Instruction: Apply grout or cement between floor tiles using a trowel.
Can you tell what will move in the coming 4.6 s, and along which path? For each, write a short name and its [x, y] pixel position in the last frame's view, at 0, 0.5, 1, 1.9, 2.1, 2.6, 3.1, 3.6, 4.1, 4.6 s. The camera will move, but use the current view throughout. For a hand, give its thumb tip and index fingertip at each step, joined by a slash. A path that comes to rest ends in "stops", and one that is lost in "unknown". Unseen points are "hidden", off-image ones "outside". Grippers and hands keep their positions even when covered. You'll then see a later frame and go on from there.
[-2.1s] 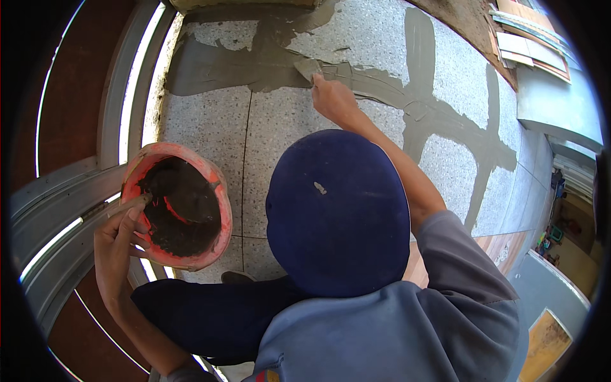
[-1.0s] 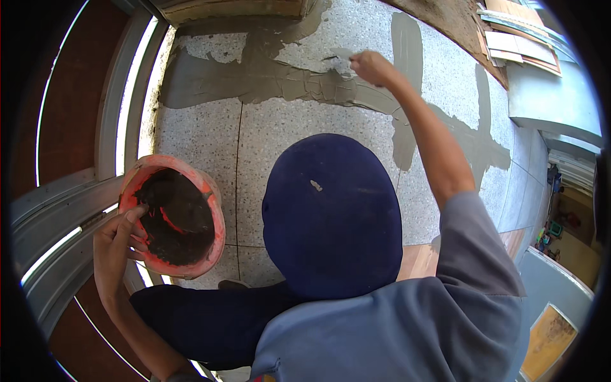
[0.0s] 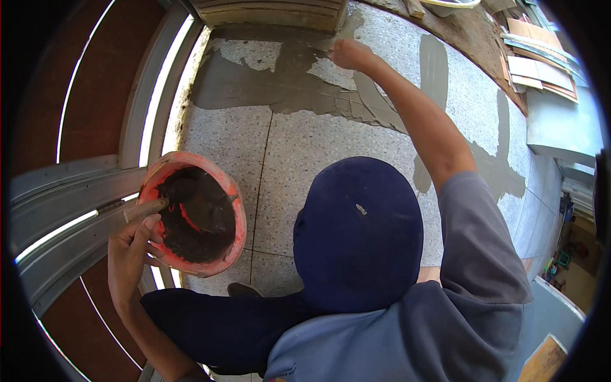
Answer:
metal putty knife: [327, 50] [322, 78] [228, 32] [284, 38] [306, 41] [331, 51] [309, 75] [290, 93] [285, 82] [341, 56]
left hand: [150, 218]/[159, 223] [152, 218]/[159, 224] [145, 273]/[154, 276] [154, 230]/[161, 236] [157, 222]/[165, 228] [161, 213]/[169, 218] [154, 216]/[162, 216] [140, 231]/[148, 230] [140, 233]/[147, 231] [145, 222]/[153, 229]
right hand: [334, 56]/[335, 55] [338, 83]/[337, 83] [246, 34]/[237, 31] [302, 42]/[295, 40] [325, 46]/[313, 41] [345, 61]/[343, 60] [322, 82]/[325, 85] [300, 97]/[302, 99] [294, 86]/[298, 87] [346, 67]/[349, 71]

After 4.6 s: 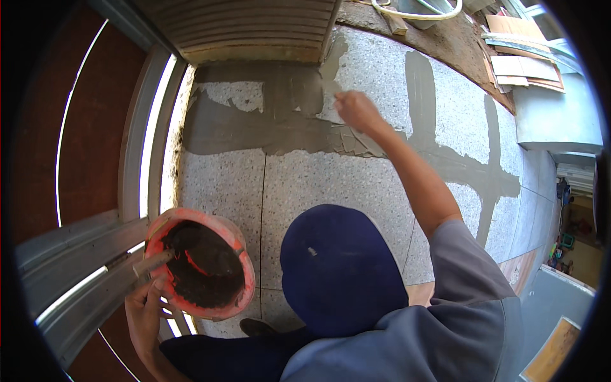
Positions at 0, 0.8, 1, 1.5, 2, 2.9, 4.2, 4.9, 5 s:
metal putty knife: [332, 90] [332, 52] [332, 71] [317, 79] [296, 120] [383, 146] [403, 234] [439, 181] [442, 164]
left hand: [160, 280]/[167, 282] [159, 276]/[167, 291] [161, 273]/[169, 286] [152, 292]/[161, 294] [145, 287]/[145, 278] [123, 255]/[124, 254] [121, 234]/[122, 236] stops
right hand: [338, 101]/[341, 105] [336, 61]/[338, 66] [334, 84]/[336, 89] [314, 89]/[317, 92] [311, 127]/[314, 128] [397, 158]/[388, 149] [396, 249]/[402, 243] [440, 193]/[439, 195] [443, 177]/[441, 181]

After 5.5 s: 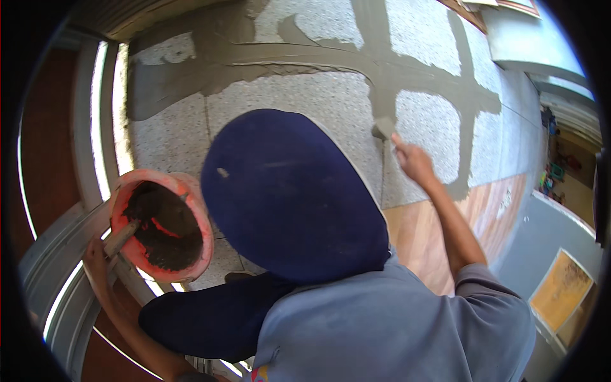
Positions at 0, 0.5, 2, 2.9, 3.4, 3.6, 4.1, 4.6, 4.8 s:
metal putty knife: [388, 130] [254, 71] [384, 142] [391, 132] [292, 57] [251, 59] [381, 75] [385, 153] [383, 179]
left hand: [94, 239]/[100, 245] [93, 245]/[99, 247] [90, 236]/[94, 238] [92, 235]/[92, 231] [95, 245]/[101, 249] [96, 249]/[97, 247] [96, 232]/[96, 225] [99, 204]/[105, 202] [99, 199]/[105, 198]
right hand: [393, 147]/[388, 133] [278, 65]/[275, 62] [378, 166]/[386, 154] [395, 161]/[395, 147] [316, 66]/[303, 61] [273, 51]/[265, 51] [391, 91]/[387, 84] [384, 171]/[386, 161] [377, 197]/[383, 185]

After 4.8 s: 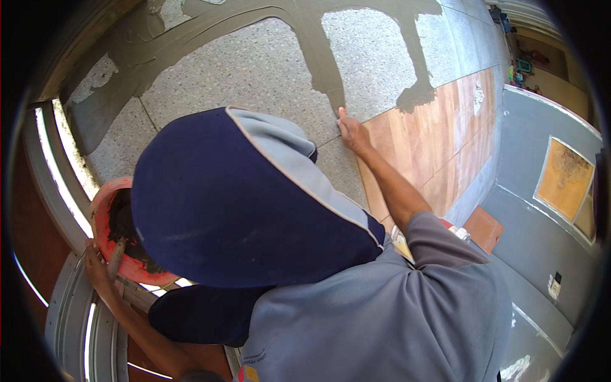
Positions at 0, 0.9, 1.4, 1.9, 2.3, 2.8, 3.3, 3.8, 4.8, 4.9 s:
metal putty knife: [338, 102] [317, 32] [229, 37] [315, 56] [342, 115] [274, 22] [339, 102] [333, 67] [205, 51] [185, 56]
right hand: [339, 121]/[340, 108] [322, 45]/[321, 37] [246, 29]/[242, 27] [326, 68]/[325, 61] [345, 133]/[346, 120] [283, 30]/[284, 26] [348, 119]/[344, 105] [339, 78]/[340, 75] [242, 57]/[234, 52] [214, 58]/[207, 53]

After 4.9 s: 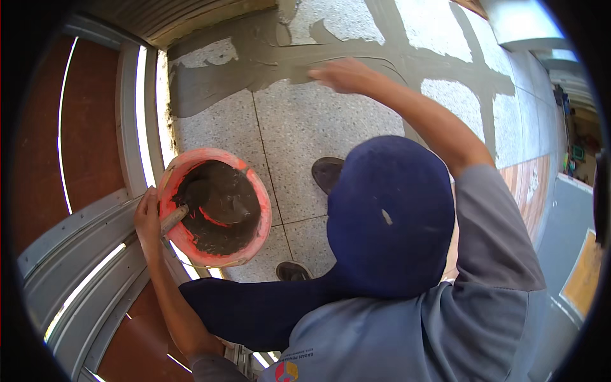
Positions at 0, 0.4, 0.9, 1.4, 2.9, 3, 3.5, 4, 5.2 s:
metal putty knife: [304, 74] [294, 64] [404, 80] [417, 163] [426, 143] [414, 91] [418, 160] [429, 183] [250, 81]
right hand: [329, 86]/[323, 80] [312, 60]/[307, 58] [414, 94]/[411, 86] [415, 181]/[419, 170] [430, 156]/[431, 146] [420, 103]/[421, 99] [417, 175]/[421, 165] [425, 195]/[428, 191] [271, 77]/[269, 74]

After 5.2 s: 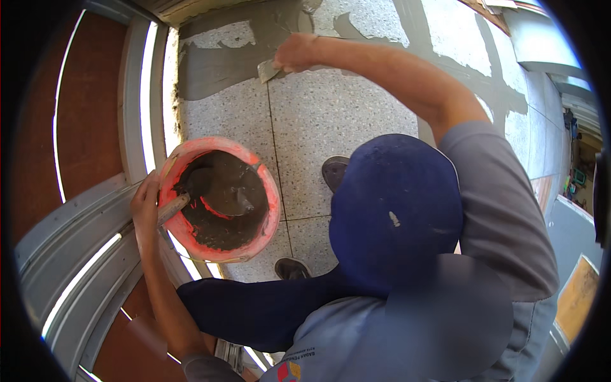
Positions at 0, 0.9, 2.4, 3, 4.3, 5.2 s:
metal putty knife: [268, 70] [427, 167] [422, 167] [433, 152] [431, 155] [423, 80]
right hand: [291, 68]/[290, 64] [426, 186]/[428, 176] [423, 185]/[426, 175] [435, 170]/[438, 162] [432, 174]/[433, 163] [428, 92]/[429, 88]

